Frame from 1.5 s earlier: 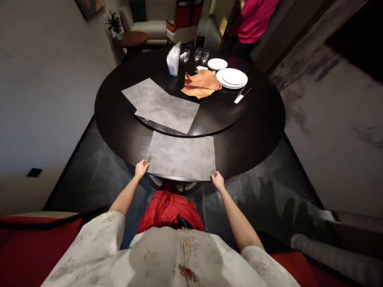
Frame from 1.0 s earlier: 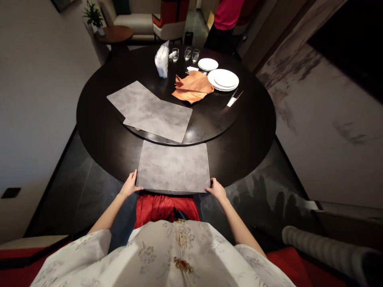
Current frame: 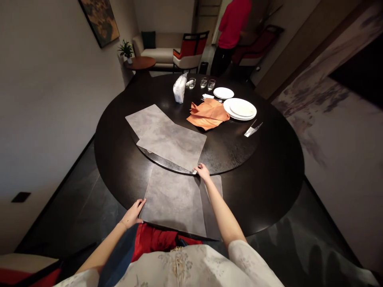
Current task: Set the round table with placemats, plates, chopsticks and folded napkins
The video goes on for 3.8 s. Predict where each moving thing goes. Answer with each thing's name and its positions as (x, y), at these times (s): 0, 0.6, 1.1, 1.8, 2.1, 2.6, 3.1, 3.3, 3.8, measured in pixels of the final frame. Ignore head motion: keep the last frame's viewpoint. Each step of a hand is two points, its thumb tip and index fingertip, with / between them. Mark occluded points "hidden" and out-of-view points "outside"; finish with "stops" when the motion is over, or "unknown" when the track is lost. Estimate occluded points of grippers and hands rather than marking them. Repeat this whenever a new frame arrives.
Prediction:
grey placemat: (180, 203) (183, 211) stops
grey placemat: (175, 146) (195, 158) (226, 178) (281, 212) (276, 181) (280, 152) (268, 137) (257, 136) (268, 130)
left hand: (142, 220)/(147, 199) (145, 161)/(145, 157) (205, 195)/(205, 190) (249, 217)/(244, 205) (278, 214)/(269, 202) (306, 178)/(292, 170) (315, 156)/(296, 151) unknown
right hand: (195, 168)/(200, 163) (222, 173)/(224, 173) unknown

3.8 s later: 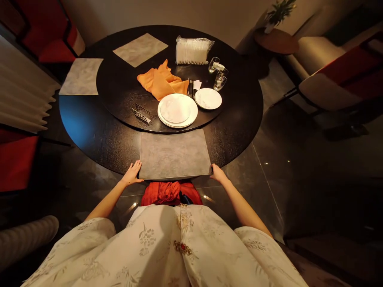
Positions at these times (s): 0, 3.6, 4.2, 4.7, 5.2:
grey placemat: (174, 155) hidden (184, 80) stops
grey placemat: (141, 49) (156, 18) (177, 17) (176, 29) (176, 32)
right hand: (211, 176)/(211, 168) (146, 8)/(145, 12) (166, 6)/(165, 11) (160, 17)/(159, 18) (159, 22)/(158, 23)

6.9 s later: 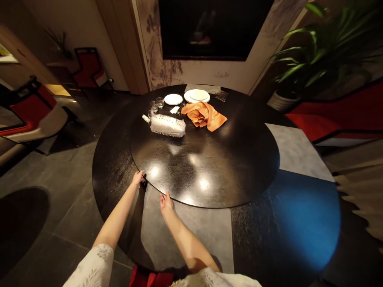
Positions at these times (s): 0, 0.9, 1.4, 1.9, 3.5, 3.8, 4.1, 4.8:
black round turntable: (203, 147) (205, 143) (206, 138) (203, 136) (203, 141) stops
small white plate: (198, 95) (198, 95) (198, 95) (198, 95) hidden (196, 180) (200, 181) (200, 180)
large white plate: (197, 97) (197, 97) (197, 97) (197, 97) (197, 97) (197, 97) (161, 160) (148, 182)
left hand: (144, 170)/(143, 171) (189, 206)/(193, 202) (151, 184)/(143, 180) (180, 200)/(181, 191) unknown
right hand: (166, 192)/(164, 194) (236, 201)/(239, 208) (202, 202)/(206, 209) (240, 194)/(245, 202) (195, 192)/(194, 195) (198, 195)/(198, 197) (202, 198)/(205, 200) (196, 220)/(193, 228)

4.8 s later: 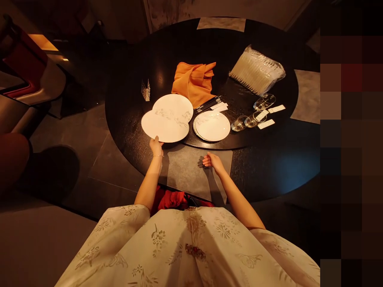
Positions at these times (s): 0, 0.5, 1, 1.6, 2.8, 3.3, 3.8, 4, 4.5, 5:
small white plate: (212, 125) (212, 125) (212, 125) (212, 125) (212, 125) (212, 125) (212, 131) (212, 134) (196, 172) (187, 169)
large white plate: (165, 125) (174, 165) (194, 172) (191, 168) (189, 170) (189, 169) (189, 169) (190, 169) (187, 172) (187, 172)
left hand: (157, 137)/(158, 135) (162, 139)/(162, 143) (174, 172)/(172, 172) (171, 172)/(169, 173) (160, 167)/(158, 165) (171, 166)/(168, 166) (170, 166)/(168, 166) (168, 162)/(167, 161) (178, 169)/(179, 169) (172, 170)/(171, 173)
right hand: (207, 152)/(205, 158) (201, 160)/(197, 159) (214, 180)/(210, 181) (209, 173)/(210, 180) (217, 183)/(219, 184) (211, 173)/(213, 176) unknown

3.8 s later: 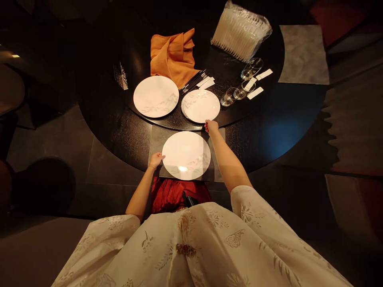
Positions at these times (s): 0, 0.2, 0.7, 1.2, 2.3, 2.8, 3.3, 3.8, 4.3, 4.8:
black round turntable: (200, 60) (200, 60) (200, 60) (200, 60) (231, 51) (261, 33) (251, 45) (221, 48) (196, 65) (203, 70)
small white plate: (202, 110) (203, 113) (192, 156) (184, 155) (98, 65) stops
large white plate: (186, 155) (186, 154) (99, 67) stops
large white plate: (156, 96) (156, 96) (156, 96) (156, 96) (156, 96) (156, 96) (156, 96) (156, 96) (145, 85) (148, 97)
left hand: (166, 156)/(163, 157) (163, 152)/(162, 151) (174, 157)/(176, 157) (168, 159)/(168, 162) (192, 151)/(186, 150) (246, 121)/(240, 117) (268, 113)/(261, 109) (221, 99)/(219, 98) (136, 98)/(134, 103) (141, 112)/(138, 108)

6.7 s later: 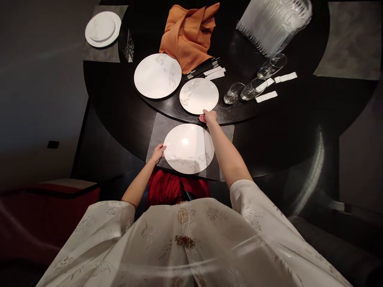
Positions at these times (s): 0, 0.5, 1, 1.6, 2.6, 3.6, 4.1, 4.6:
small white plate: (199, 96) (199, 120) (188, 146) stops
left hand: (168, 146)/(167, 147) (166, 145)/(165, 146) (169, 149)/(169, 149) (170, 149)/(168, 152) (148, 148)/(148, 149) (164, 145)/(165, 144) (153, 114)/(155, 114) (206, 125)/(205, 118)
right hand: (203, 110)/(202, 112) (214, 126)/(213, 125) (194, 132)/(192, 133) (195, 132)/(195, 130) (223, 163)/(225, 166) (211, 154)/(210, 154) (230, 116)/(231, 120) (265, 111)/(268, 113)

